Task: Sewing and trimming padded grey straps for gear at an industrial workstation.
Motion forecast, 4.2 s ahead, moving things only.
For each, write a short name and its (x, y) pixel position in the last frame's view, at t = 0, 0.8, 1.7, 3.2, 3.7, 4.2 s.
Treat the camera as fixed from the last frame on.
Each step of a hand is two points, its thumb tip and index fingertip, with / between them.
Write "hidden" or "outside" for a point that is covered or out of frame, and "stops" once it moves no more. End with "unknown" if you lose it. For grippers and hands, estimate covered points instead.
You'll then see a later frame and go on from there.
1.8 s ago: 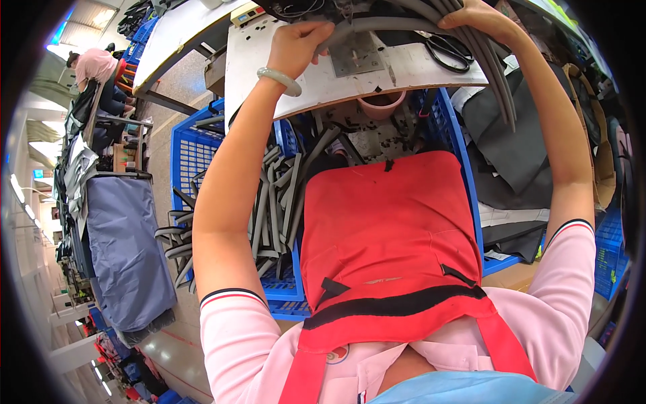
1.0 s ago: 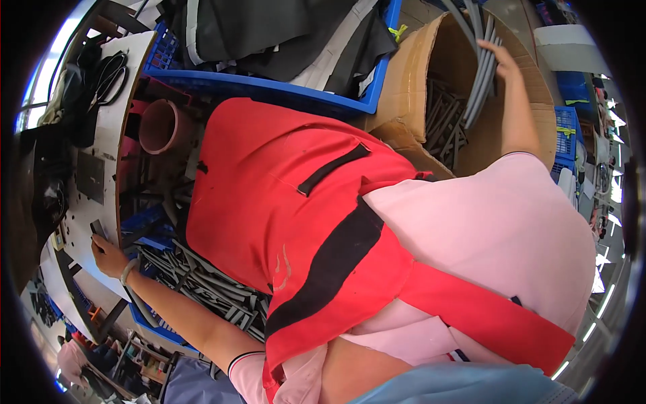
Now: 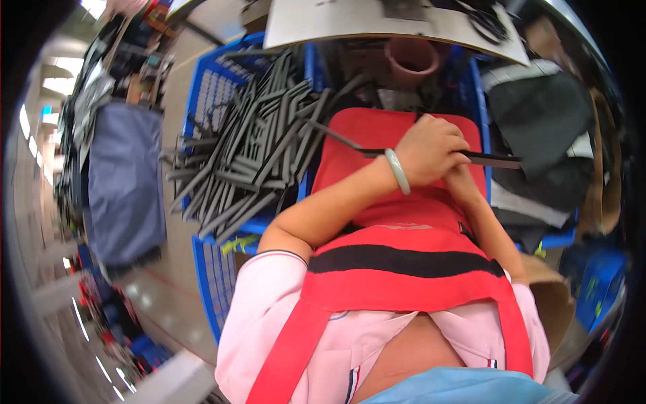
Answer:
black-handled scissors: (482, 20) (482, 20) hidden (482, 45) (437, 60) (468, 18)
linked chain of padded grey straps: (338, 137) (372, 99) outside (372, 24) (376, 31) outside
bundle of padded grey straps: (464, 158) (481, 90) (469, 0) (489, 109) (451, 87) (528, 92)
left hand: (462, 159)/(460, 151) (408, 89)/(406, 96) outside (395, 13)/(392, 16) (402, 18)/(399, 17) outside
right hand: (441, 153)/(435, 140) (452, 99)/(450, 82) outside (469, 64)/(463, 60) (427, 93)/(436, 71) (469, 37)/(478, 29)

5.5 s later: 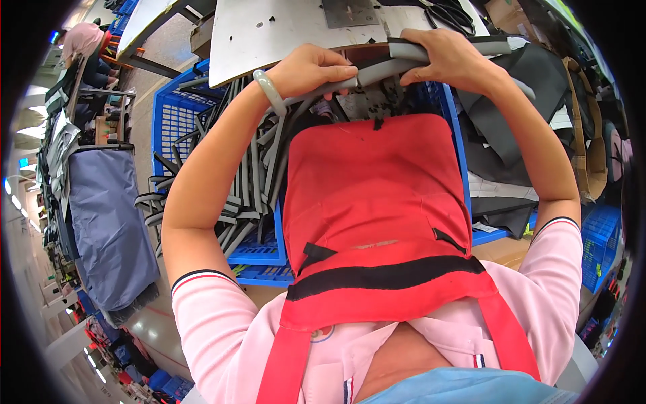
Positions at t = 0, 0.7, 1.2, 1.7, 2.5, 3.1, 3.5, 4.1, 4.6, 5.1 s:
black-handled scissors: (444, 13) (444, 13) (444, 13) (444, 13) (444, 13) (444, 13) (444, 13) (444, 13) (439, 15) (426, 49)
linked chain of padded grey straps: (308, 95) (273, 15) outside (369, 69) (271, 22) outside (257, 37) (264, 33) (269, 43) (300, 41)
bundle of padded grey straps: (444, 56) outside outside (401, 89) outside outside hidden hidden hidden hidden
left hand: (352, 69)/(353, 73) outside outside (396, 29)/(390, 30) outside outside (275, 28)/(273, 28) (274, 23)/(268, 22) (286, 26)/(282, 27) (310, 29)/(311, 29)
right hand: (409, 72)/(409, 46) outside outside (333, 109)/(335, 104) (418, 8)/outside outside (579, 141)/(591, 127) (558, 250)/(563, 254) (453, 29)/(451, 15) (425, 65)/(424, 53)

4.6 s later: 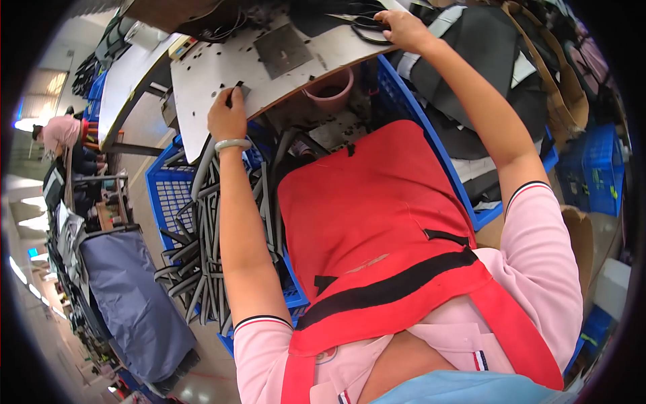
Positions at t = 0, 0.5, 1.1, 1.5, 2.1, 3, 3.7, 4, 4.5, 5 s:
black-handled scissors: (365, 24) (358, 67) (331, 123) (337, 72) (350, 21) (344, 28) stops
linked chain of padded grey straps: (227, 109) (251, 100) (280, 116) (268, 107) (229, 53) (251, 199) (213, 132) (215, 107) (220, 82) (222, 74)
bundle of padded grey straps: hidden hidden hidden hidden hidden (365, 150) (361, 47) (348, 24) (336, 10) (330, 6)
left hand: (236, 89)/(234, 90) (255, 86)/(257, 85) (285, 97)/(286, 90) (275, 88)/(276, 84) (255, 28)/(253, 25) (336, 165)/(333, 168) (290, 78)/(281, 70) (278, 53)/(274, 51) (268, 38)/(266, 38) (263, 33)/(264, 34)
right hand: (385, 31)/(378, 17) (366, 81)/(363, 68) (334, 141)/(338, 117) (347, 79)/(347, 70) (359, 22)/(359, 14) (399, 170)/(391, 162) (337, 65)/(325, 48) (321, 42)/(311, 22) (316, 31)/(310, 16) (310, 22)/(307, 9)

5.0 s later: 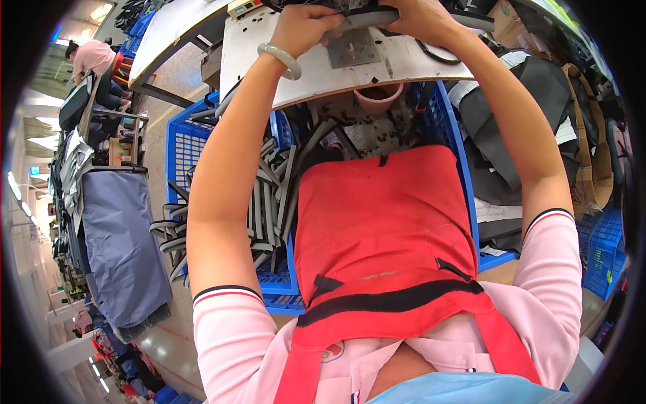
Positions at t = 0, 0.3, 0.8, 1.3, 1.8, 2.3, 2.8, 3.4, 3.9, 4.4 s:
linked chain of padded grey straps: (283, 45) (280, 31) (372, 111) (304, 91) (308, 47) (307, 26) (282, 168) (300, 55) (304, 38) (279, 67)
bundle of padded grey straps: (414, 15) (433, 5) (363, 141) (425, 70) (420, 25) (407, 10) (399, 108) (428, 29) (426, 14) (524, 100)
left hand: (338, 18)/(338, 19) (316, 15)/(314, 13) (395, 80)/(386, 82) (338, 76)/(337, 80) (341, 31)/(338, 31) (322, 7)/(327, 15) (371, 81)/(365, 83) (321, 46)/(317, 43) (314, 30)/(315, 29) (279, 56)/(281, 65)
right hand: (390, 24)/(390, 10) (406, 12)/outside (325, 167)/(309, 161) (419, 79)/(405, 54) (414, 31)/(402, 6) (412, 20)/outside (359, 115)/(347, 102) (429, 52)/(430, 15) (421, 35)/outside (497, 70)/(506, 42)

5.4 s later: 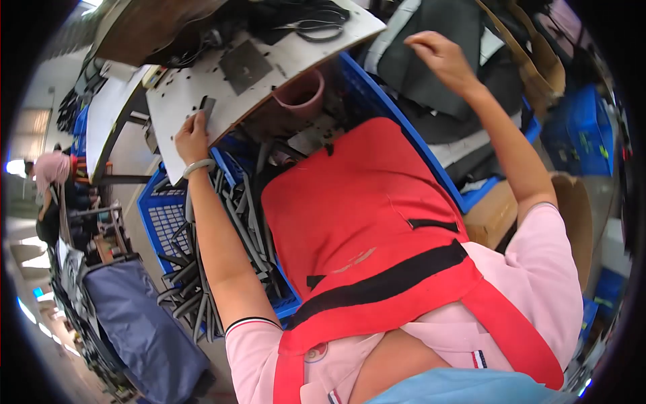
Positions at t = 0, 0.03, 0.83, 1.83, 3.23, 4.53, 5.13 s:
black-handled scissors: (315, 28) (315, 28) (321, 108) (304, 132) (305, 25) (315, 19) (315, 19)
linked chain of padded grey straps: (202, 116) (204, 115) (231, 122) (252, 137) (206, 67) (184, 162) (188, 119)
bundle of padded grey straps: hidden hidden hidden hidden hidden (307, 51) (285, 21)
left hand: (200, 112)/(201, 116) (201, 112)/(201, 115) (231, 119)/(230, 115) (253, 133)/(250, 128) (204, 61)/(204, 59) (245, 97)/(243, 93) (228, 59)/(227, 60)
right hand: (432, 50)/(427, 44) (395, 43)/(389, 37) (316, 113)/(310, 103) (308, 151)/(308, 133) (313, 22)/(313, 15) (295, 68)/(281, 55) (268, 37)/(251, 21)

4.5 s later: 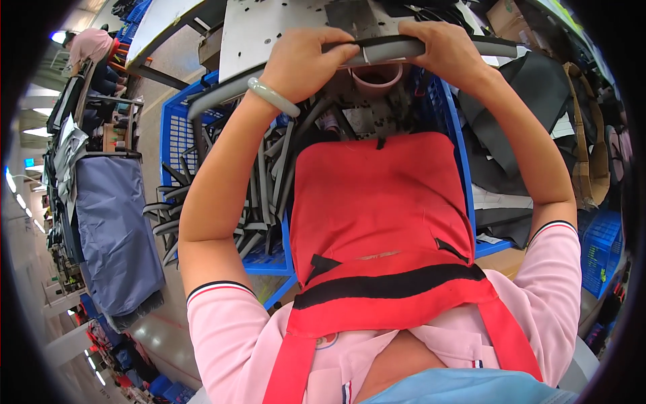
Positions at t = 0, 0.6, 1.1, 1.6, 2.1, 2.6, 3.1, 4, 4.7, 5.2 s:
linked chain of padded grey straps: (252, 83) (272, 41) (265, 32) (286, 134) (335, 154) (355, 130) (355, 164) (344, 176) (363, 138) (275, 64)
bundle of padded grey straps: (434, 46) (421, 6) (412, 61) (398, 117) (460, 123) (445, 145) (454, 156) (458, 156) (468, 119) (454, 33)
left hand: (354, 51)/(350, 46) (347, 6)/(342, 7) outside (392, 79)/(388, 70) (339, 148)/(336, 143) (376, 127)/(370, 130) (376, 157)/(371, 159) (364, 162)/(364, 162) (374, 135)/(371, 125) (361, 26)/(353, 23)
right hand: (411, 53)/(405, 34) (396, 10)/outside outside (391, 89)/(387, 85) (449, 104)/(448, 115) (401, 162)/(403, 132) (417, 173)/(416, 152) (421, 179)/(419, 159) (430, 136)/(430, 120) (423, 37)/(417, 14)

